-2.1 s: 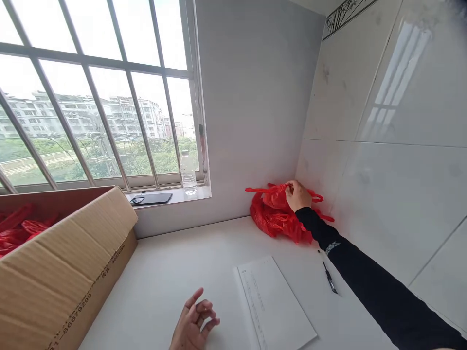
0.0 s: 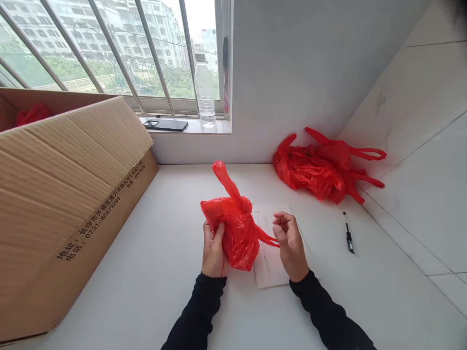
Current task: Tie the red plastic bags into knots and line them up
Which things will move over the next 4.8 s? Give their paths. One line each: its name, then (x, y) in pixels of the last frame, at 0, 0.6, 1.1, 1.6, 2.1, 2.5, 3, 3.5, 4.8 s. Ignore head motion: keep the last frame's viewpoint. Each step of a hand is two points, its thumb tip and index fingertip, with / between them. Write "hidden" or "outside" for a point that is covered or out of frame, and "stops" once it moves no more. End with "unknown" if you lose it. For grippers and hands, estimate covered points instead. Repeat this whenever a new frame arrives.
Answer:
red plastic bag: (237, 231) (245, 223) (253, 216) (250, 218) (240, 225) (246, 236) (245, 236) (247, 229) (241, 219)
left hand: (224, 223)/(221, 219) (244, 232)/(237, 214) (243, 234)/(240, 211) (240, 227)/(237, 220) (235, 229)/(233, 219) (242, 231)/(242, 223) (243, 231)/(241, 227) (238, 227)/(236, 219) (247, 235)/(235, 217)
right hand: (275, 226)/(274, 218) (262, 231)/(261, 220) (264, 230)/(260, 226) (268, 227)/(260, 223) (259, 233)/(256, 231) (264, 230)/(259, 227) (257, 236)/(254, 228) (262, 231)/(258, 222) (264, 228)/(261, 221)

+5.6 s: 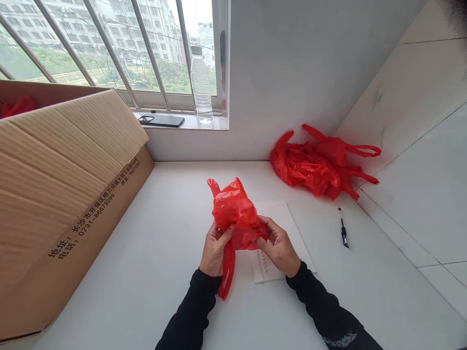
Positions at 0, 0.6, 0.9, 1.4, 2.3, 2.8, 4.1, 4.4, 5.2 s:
red plastic bag: (238, 217) (226, 221) (237, 229) (238, 233) (248, 232) (251, 231) (221, 236) (211, 226) (191, 189)
left hand: (235, 225)/(232, 214) (234, 223)/(227, 210) (240, 225)/(238, 215) (236, 226)/(236, 218) (235, 223)/(242, 217) (252, 239)/(249, 219) (205, 211)/(204, 212) unknown
right hand: (255, 236)/(254, 217) (260, 237)/(254, 223) (260, 227)/(255, 211) (253, 237)/(248, 223) (257, 229)/(258, 230) (260, 229)/(262, 232) (253, 238)/(244, 239) (244, 240)/(237, 245) (265, 219)/(256, 210)

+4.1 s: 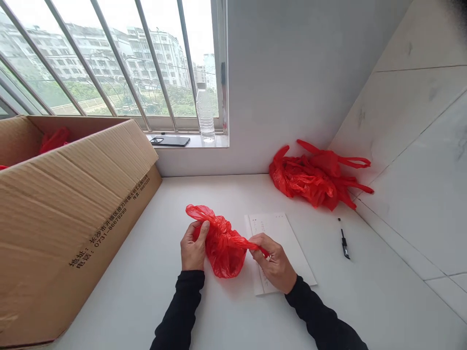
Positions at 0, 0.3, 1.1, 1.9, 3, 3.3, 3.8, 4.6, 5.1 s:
red plastic bag: (224, 248) (214, 238) (196, 202) (198, 213) stops
red plastic bag: (282, 174) (282, 174) (282, 174) (275, 172) (250, 241) (250, 243) (251, 241) (250, 249) (253, 245)
right hand: (253, 248)/(245, 249) (245, 250)/(239, 255) (265, 229)/(257, 220) (272, 186)/(270, 177) (256, 231)/(252, 219) (262, 229)/(258, 222) (266, 229)/(262, 233) (264, 230)/(262, 233) (261, 234)/(264, 216)

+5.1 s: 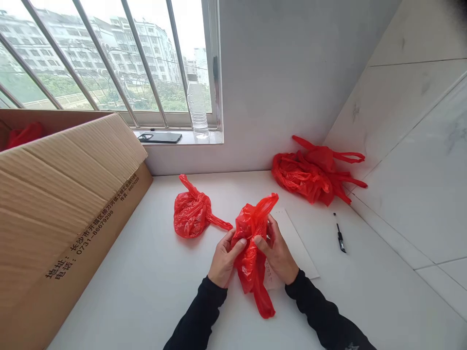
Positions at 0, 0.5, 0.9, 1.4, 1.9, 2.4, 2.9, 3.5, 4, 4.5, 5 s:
red plastic bag: (251, 245) (252, 250) (252, 252) (245, 244) (246, 242) (240, 232) (247, 232) stops
left hand: (247, 240)/(248, 229) (242, 234)/(247, 232) (247, 238)/(247, 231) (240, 235)/(234, 234) (246, 241)/(236, 226) (240, 239)/(231, 217) (245, 240)/(239, 226) (256, 248)/(256, 235) (249, 242)/(251, 230) (251, 244)/(249, 235) (248, 242)/(247, 236)
right hand: (259, 234)/(261, 214) (260, 233)/(260, 232) (259, 235)/(259, 230) (255, 239)/(254, 229) (258, 241)/(257, 226) (254, 238)/(251, 229) (262, 229)/(257, 226) (264, 228)/(262, 234) (255, 237)/(255, 234) (252, 244)/(253, 227) (255, 239)/(255, 231)

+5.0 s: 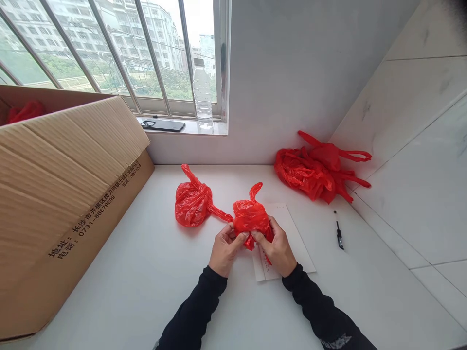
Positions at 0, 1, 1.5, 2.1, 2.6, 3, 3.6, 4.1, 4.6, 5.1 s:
red plastic bag: (251, 221) (244, 219) (244, 221) (242, 221) (244, 221) (245, 221) (244, 220) (244, 220) (238, 221) (250, 227)
left hand: (248, 233)/(246, 227) (244, 229)/(246, 223) (245, 230)/(243, 223) (238, 225)/(235, 216) (243, 230)/(236, 215) (243, 228)/(238, 219) (247, 233)/(238, 215) (239, 229)/(238, 217) (235, 225)/(230, 212) (246, 230)/(243, 220)
right hand: (255, 230)/(255, 223) (258, 230)/(257, 214) (259, 227)/(257, 215) (252, 237)/(256, 212) (257, 237)/(256, 214) (257, 233)/(256, 213) (254, 234)/(257, 211) (258, 229)/(257, 214) (259, 237)/(256, 210) (263, 226)/(259, 213)

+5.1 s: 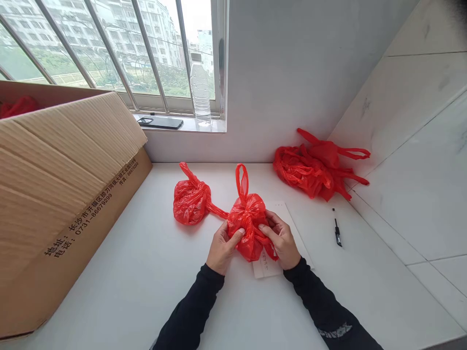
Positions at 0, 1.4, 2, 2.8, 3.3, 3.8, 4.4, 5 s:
red plastic bag: (248, 225) (236, 220) (235, 221) (225, 220) (142, 211) (162, 206) (169, 210) (169, 210)
left hand: (244, 228)/(242, 218) (230, 220)/(231, 213) (233, 221)/(228, 210) (228, 221)/(219, 210) (160, 207)/(144, 195) (191, 212)/(181, 199) (241, 232)/(243, 221) (234, 235)/(240, 224)
right hand: (261, 223)/(257, 211) (251, 231)/(253, 212) (254, 228)/(251, 222) (243, 246)/(244, 231) (260, 219)/(257, 214) (260, 219)/(257, 215) (290, 168)/(289, 165) (300, 151)/(302, 149)

